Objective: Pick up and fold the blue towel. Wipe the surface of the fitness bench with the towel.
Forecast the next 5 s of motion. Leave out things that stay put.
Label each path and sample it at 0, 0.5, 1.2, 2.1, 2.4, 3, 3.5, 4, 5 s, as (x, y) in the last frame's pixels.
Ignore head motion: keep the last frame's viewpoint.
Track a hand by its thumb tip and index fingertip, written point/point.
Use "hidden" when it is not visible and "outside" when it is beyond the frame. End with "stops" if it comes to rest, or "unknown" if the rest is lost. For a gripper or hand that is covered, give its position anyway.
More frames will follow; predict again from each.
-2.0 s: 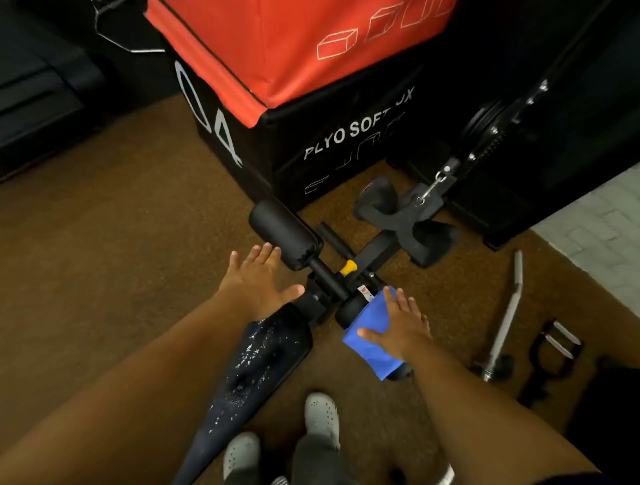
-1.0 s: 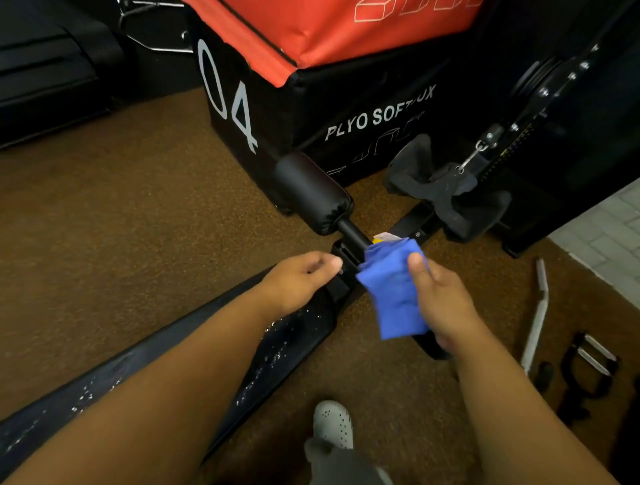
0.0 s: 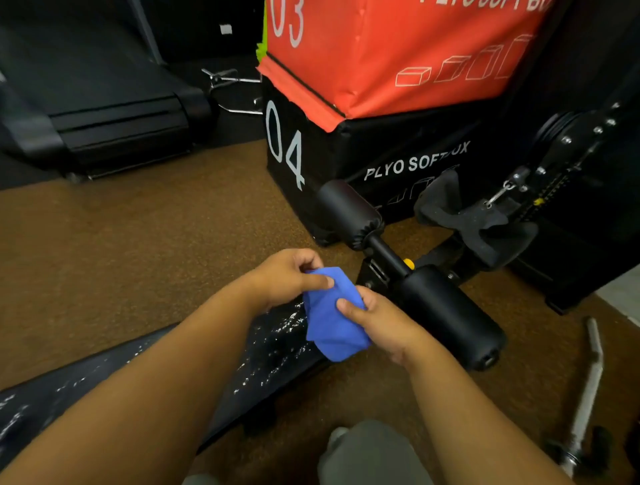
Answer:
blue towel: (334, 314) (338, 352) (346, 329) (321, 275) (314, 280) (322, 278) (327, 298) (336, 300) (351, 306)
left hand: (331, 284)/(321, 280) (330, 333)/(337, 321) (330, 319)/(335, 299) (272, 351)/(272, 291) (264, 356)/(272, 291) stops
right hand: (335, 300)/(331, 293) (343, 368)/(337, 315) (369, 325)/(316, 310) (308, 283)/(317, 264) (314, 293)/(309, 274) (320, 289)/(319, 271) (334, 319)/(324, 299) (336, 315)/(329, 293) (348, 322)/(350, 300)

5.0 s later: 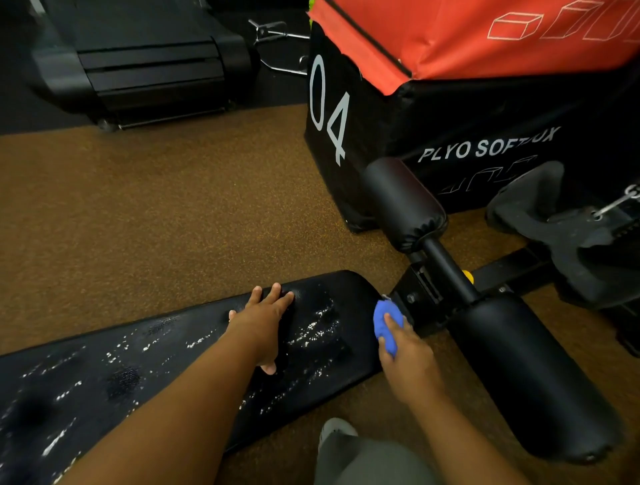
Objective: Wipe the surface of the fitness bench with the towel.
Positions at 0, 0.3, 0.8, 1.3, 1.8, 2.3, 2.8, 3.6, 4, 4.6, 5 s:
blue towel: (387, 323) (375, 288) (346, 268) (357, 272) (331, 281) (310, 289) (328, 290) (325, 326) (324, 337) (352, 339) (353, 353)
left hand: (270, 371)/(290, 290) (270, 372)/(290, 290) (270, 372)/(290, 290) (271, 370)/(290, 290) (270, 372)/(290, 290) (269, 371)/(266, 289) stops
right hand: (380, 343)/(386, 315) (373, 293)/(378, 279) (352, 273)/(350, 265) (362, 278)/(357, 270) (324, 294)/(324, 264) (310, 299)/(303, 280) (325, 304)/(322, 281) (324, 345)/(314, 321) (327, 357)/(315, 333) (354, 355)/(343, 334) (353, 380)/(340, 351)

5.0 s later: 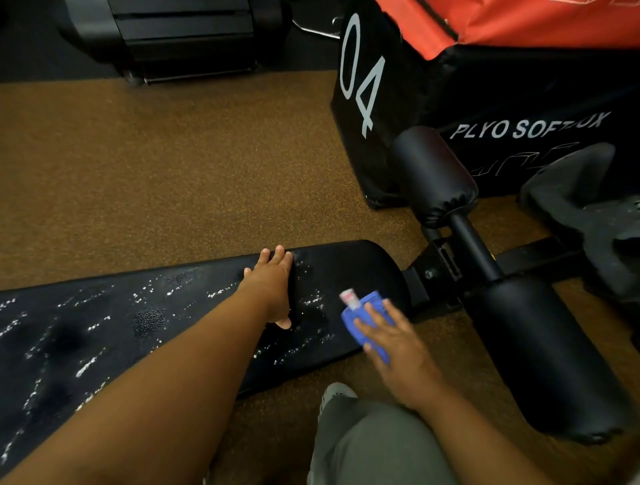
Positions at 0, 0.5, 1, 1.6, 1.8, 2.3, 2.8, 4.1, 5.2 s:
blue towel: (367, 319) (376, 324) (378, 272) (309, 242) (303, 242) (297, 247) (293, 252) (315, 255) (318, 296)
left hand: (285, 326)/(288, 249) (285, 327)/(287, 250) (284, 327)/(286, 249) (285, 327)/(285, 250) (286, 327)/(275, 247) (287, 323)/(266, 254) stops
right hand: (365, 344)/(355, 315) (381, 346)/(366, 321) (381, 285)/(377, 264) (314, 244)/(309, 231) (302, 251)/(299, 231) (293, 262)/(290, 237) (298, 262)/(290, 247) (313, 268)/(307, 246) (317, 315)/(302, 295)

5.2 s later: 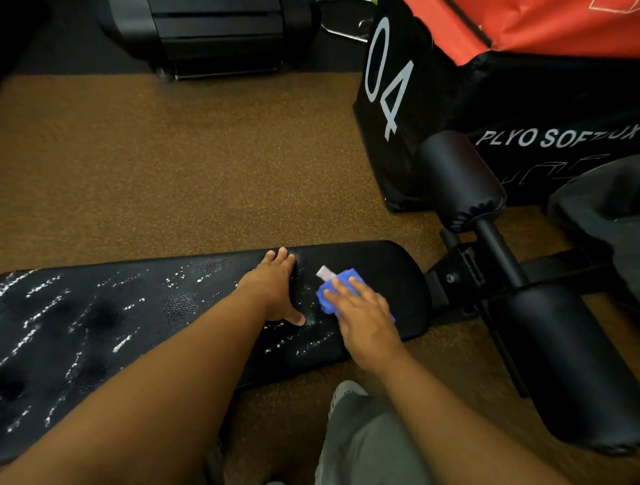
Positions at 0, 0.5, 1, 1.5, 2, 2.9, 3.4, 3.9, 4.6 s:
blue towel: (341, 292) (356, 311) (359, 309) (353, 327) (382, 247) (307, 246) (289, 275) (320, 276) (327, 314)
left hand: (301, 322)/(290, 249) (301, 322)/(290, 250) (301, 322)/(290, 251) (301, 323)/(290, 251) (303, 322)/(291, 249) (268, 321)/(248, 256) (270, 310)/(248, 257) (266, 316)/(248, 256) (266, 316)/(248, 256)
right hand: (339, 310)/(325, 290) (369, 332)/(346, 318) (360, 334)/(342, 311) (361, 351)/(338, 334) (378, 255)/(378, 237) (311, 254)/(303, 234) (292, 289)/(276, 272) (328, 292)/(313, 276) (343, 333)/(319, 318)

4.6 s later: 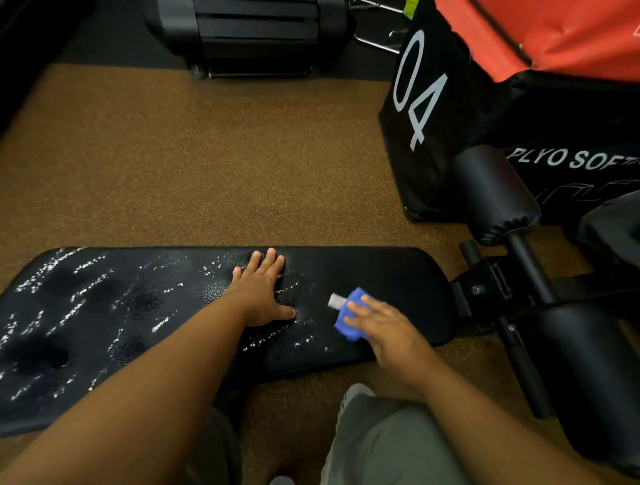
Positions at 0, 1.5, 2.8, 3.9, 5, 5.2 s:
blue towel: (355, 314) (346, 289) (412, 249) (293, 268) (323, 304) (329, 328)
left hand: (296, 311)/(281, 251) (297, 311)/(281, 252) (297, 310)/(281, 251) (271, 321)/(250, 255) stops
right hand: (370, 333)/(346, 317) (349, 307)/(338, 287) (400, 264)/(404, 244) (297, 285)/(280, 263) (327, 326)/(310, 301) (349, 341)/(323, 329)

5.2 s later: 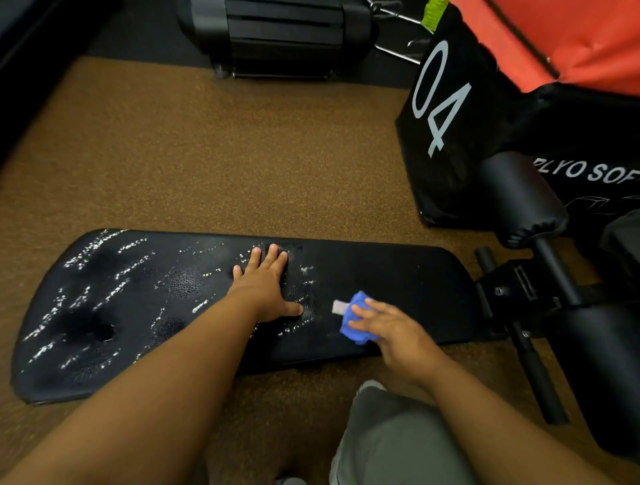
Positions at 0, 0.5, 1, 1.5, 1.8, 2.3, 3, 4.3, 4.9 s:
blue towel: (360, 319) (362, 313) (351, 320) (343, 246) (337, 241) (284, 256) (288, 294) (325, 310) (407, 281)
left hand: (303, 309)/(284, 247) (303, 308)/(283, 247) (304, 308)/(284, 247) (297, 305)/(277, 245) (268, 290)/(251, 254) (260, 287)/(251, 256) stops
right hand: (379, 332)/(354, 319) (376, 334)/(357, 312) (356, 346)/(337, 323) (335, 250)/(342, 227) (323, 250)/(338, 230) (287, 273)/(280, 249) (296, 315)/(283, 289) (339, 328)/(322, 304) (413, 298)/(409, 272)

